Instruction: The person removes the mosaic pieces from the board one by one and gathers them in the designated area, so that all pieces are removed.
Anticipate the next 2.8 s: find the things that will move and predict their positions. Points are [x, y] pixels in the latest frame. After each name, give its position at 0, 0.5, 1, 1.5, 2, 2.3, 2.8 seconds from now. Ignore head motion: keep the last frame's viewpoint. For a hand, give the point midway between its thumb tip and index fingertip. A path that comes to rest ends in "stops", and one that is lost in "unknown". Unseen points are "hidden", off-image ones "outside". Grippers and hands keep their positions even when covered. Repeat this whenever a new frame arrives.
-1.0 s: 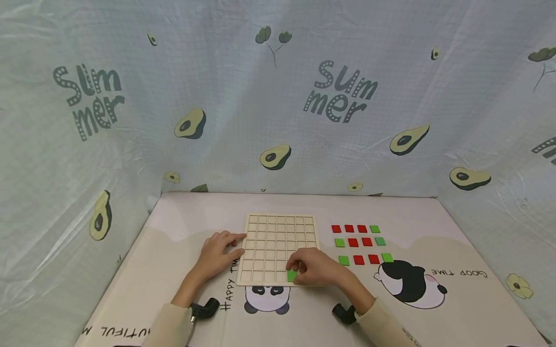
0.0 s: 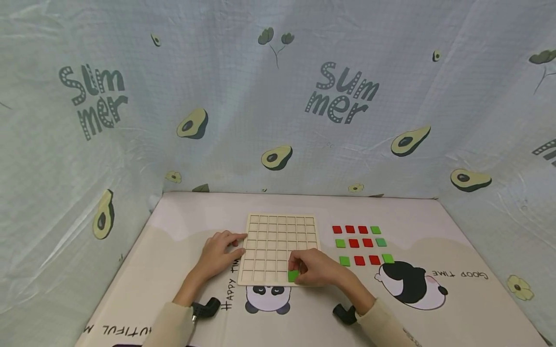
green square mosaic tile: [293, 276] [293, 276] [307, 269] [338, 264] [350, 271] [349, 275] [349, 276]
right hand: [291, 276] [291, 274] [305, 265] [337, 262] [347, 268] [344, 272] [345, 273]

